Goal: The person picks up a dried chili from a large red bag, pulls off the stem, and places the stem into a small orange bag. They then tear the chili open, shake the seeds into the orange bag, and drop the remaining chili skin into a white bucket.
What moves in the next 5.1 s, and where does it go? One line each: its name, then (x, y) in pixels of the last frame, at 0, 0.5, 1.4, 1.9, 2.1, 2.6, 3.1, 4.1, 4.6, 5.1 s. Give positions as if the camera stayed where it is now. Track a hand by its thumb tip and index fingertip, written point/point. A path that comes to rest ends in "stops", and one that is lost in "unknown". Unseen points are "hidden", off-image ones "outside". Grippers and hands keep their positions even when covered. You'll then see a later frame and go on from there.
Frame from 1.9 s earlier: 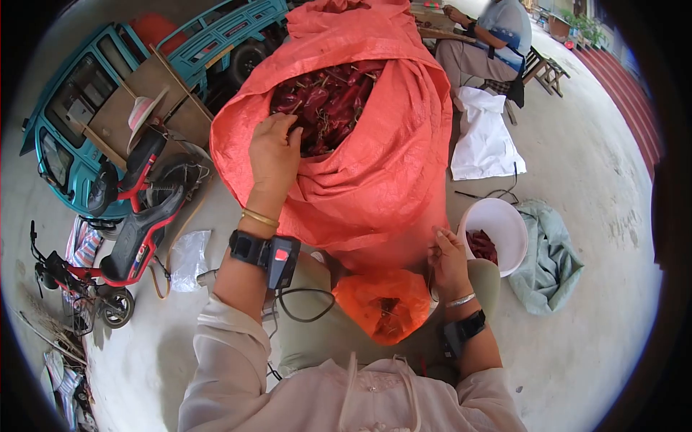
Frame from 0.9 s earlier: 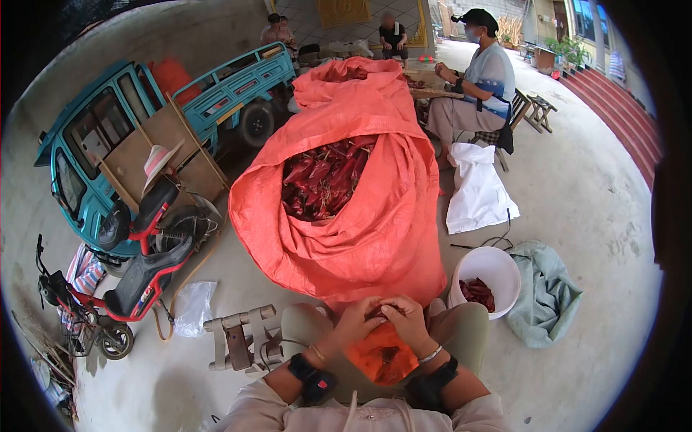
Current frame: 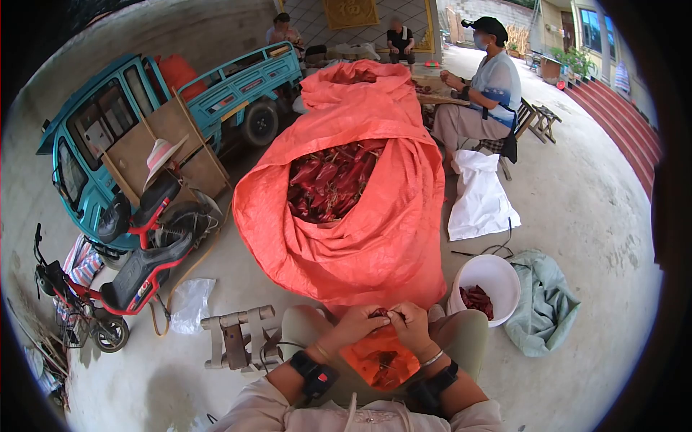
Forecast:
dried red chili: (378, 314) (380, 317) (385, 323) (493, 287) hidden hidden hidden hidden hidden hidden
dried red chili: hidden hidden hidden hidden hidden hidden (316, 203) (383, 313) (385, 313) (371, 314)
left hand: (386, 320)/(388, 319) (384, 323)/(388, 319) (388, 318)/(395, 310) (475, 261)/(469, 250) (448, 283)/(451, 270) (323, 197)/(321, 176) (303, 207)/(307, 202) (389, 320)/(389, 309) (390, 317)/(390, 311) (379, 317)/(382, 316)
right hand: (391, 312)/(393, 311) (395, 308)/(395, 316) (385, 360)/(392, 353) (381, 350)/(382, 344) (380, 348)/(380, 340) (375, 344)/(376, 336) (379, 334)/(376, 324) (396, 313)/(399, 312) (401, 303)/(398, 311) (409, 299)/(410, 301)

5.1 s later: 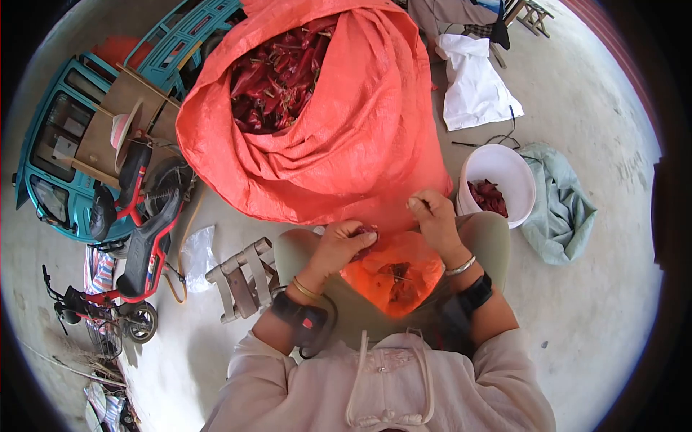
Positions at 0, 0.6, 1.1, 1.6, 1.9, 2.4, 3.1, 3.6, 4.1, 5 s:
dried red chili: (363, 232) (376, 231) (507, 167) hidden hidden hidden hidden hidden hidden hidden
dried red chili: hidden hidden hidden hidden hidden (255, 170) (352, 213) (359, 214) (357, 216) (348, 217)
left hand: (373, 235)/(377, 233) (373, 238)/(375, 211) (331, 186)/(333, 171) (282, 110)/(280, 101) (285, 104)/(281, 101) (263, 175)/(257, 177) (367, 222)/(354, 200) (364, 221)/(360, 213) (364, 222)/(357, 215) (352, 223)/(352, 210)
right hand: (408, 206)/(409, 208) (382, 236)/(379, 232) (501, 168)/(489, 166) (364, 219)/(354, 217) (370, 222)/(361, 222) (373, 207)/(372, 195) (364, 211)/(365, 206) (372, 205)/(372, 211) (370, 208)/(370, 214) (381, 248)/(380, 244)

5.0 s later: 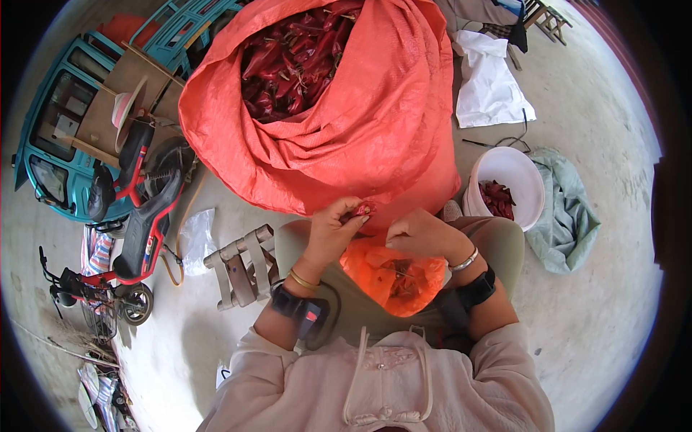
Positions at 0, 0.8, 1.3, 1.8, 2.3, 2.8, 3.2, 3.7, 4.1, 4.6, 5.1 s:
dried red chili: (359, 213) (367, 214) (369, 213) (375, 217) (358, 219) (376, 220) (370, 222) (372, 216) (378, 216) (379, 222) (363, 221)
left hand: (363, 219)/(364, 206) (371, 222)/(371, 208) (369, 222)/(370, 212) (376, 224)/(374, 220) (361, 217)/(360, 207) (378, 219)/(381, 215) (367, 210)/(369, 205) (370, 218)/(370, 210) (374, 216)/(374, 208) (375, 221)/(375, 214) (360, 216)/(360, 210)
right hand: (392, 248)/(391, 243) (394, 206)/(393, 211) (387, 217)/(389, 210) (391, 213)/(390, 213) (389, 233)/(389, 228) (388, 219)/(390, 214) (394, 222)/(397, 224) (388, 219)/(390, 215) (394, 217)/(392, 211) (391, 219)/(393, 216) (400, 228)/(401, 225)

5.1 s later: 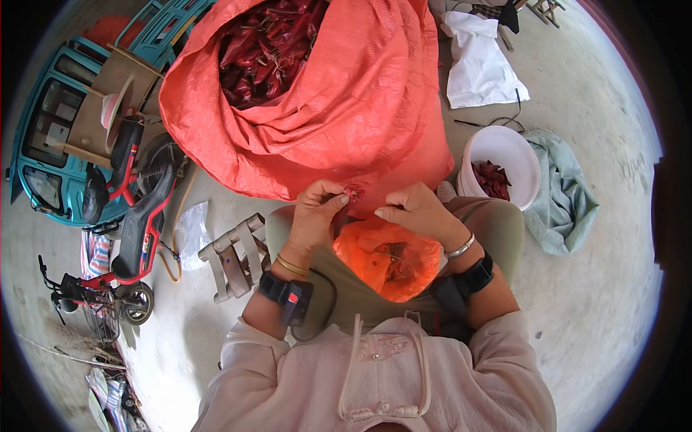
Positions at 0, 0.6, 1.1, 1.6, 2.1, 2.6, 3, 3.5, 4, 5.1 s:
dried red chili: (348, 203) (362, 204) (357, 204) (492, 138) hidden hidden hidden hidden hidden hidden
dried red chili: hidden hidden hidden hidden hidden hidden hidden hidden (238, 120) (354, 210)
left hand: (345, 198)/(344, 192) (357, 202)/(356, 196) (347, 200)/(346, 193) (350, 196)/(353, 189) (238, 107)/(231, 99) (260, 95)/(247, 84) (279, 89)/(282, 73) (284, 53)/(275, 44) (222, 122)/(229, 120) (366, 217)/(357, 186)
right hand: (387, 210)/(388, 206) (374, 200)/(377, 198) (373, 212)/(373, 199) (482, 145)/(476, 146) (429, 154)/(426, 157) (424, 157)/(420, 158) (413, 162)/(408, 161) (415, 162)/(412, 161) (393, 173)/(389, 171) (366, 206)/(364, 204)

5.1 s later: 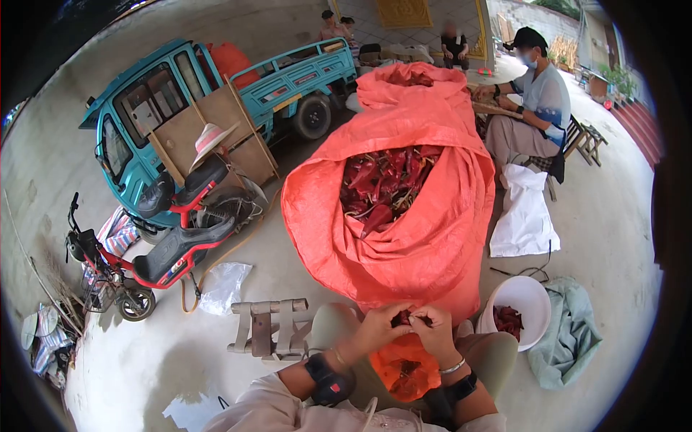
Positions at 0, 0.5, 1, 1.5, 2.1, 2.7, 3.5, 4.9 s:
dried red chili: (403, 319) (403, 317) (402, 317) (412, 321) (400, 294) (435, 307) hidden hidden
broad dried red chili: (377, 217) (377, 217) (377, 217) (377, 217) (377, 217) (377, 217) (382, 268) (413, 316)
long pale chili stem: hidden hidden hidden hidden hidden hidden (386, 253) (421, 305)
left hand: (410, 325)/(411, 303) (411, 323)/(408, 315) (412, 323)/(413, 314) (414, 325)/(415, 318) (409, 299)/(413, 284) (428, 315)/(431, 291) (380, 273)/(379, 265) (417, 318)/(421, 323)
right hand: (412, 319)/(412, 317) (414, 318)/(414, 316) (416, 315)/(418, 315) (425, 311)/(423, 318) (417, 352)/(418, 350) (444, 305)/(445, 299) (447, 300)/(441, 301) (428, 308)/(432, 311)

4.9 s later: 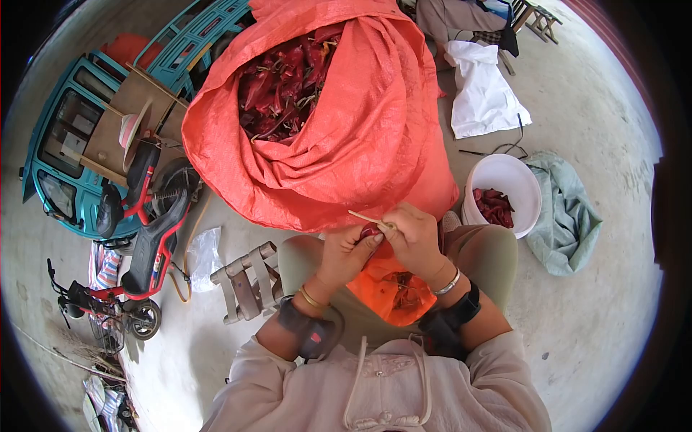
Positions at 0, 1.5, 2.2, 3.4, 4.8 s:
left hand: (375, 235)/(381, 239) (380, 235)/(370, 204) (343, 202)/(340, 180) (366, 242)/(371, 225) (362, 232)/(367, 216)
right hand: (381, 222)/(388, 223) (387, 240)/(382, 233) (453, 176)/(442, 176) (380, 228)/(377, 222) (395, 277)/(399, 274)

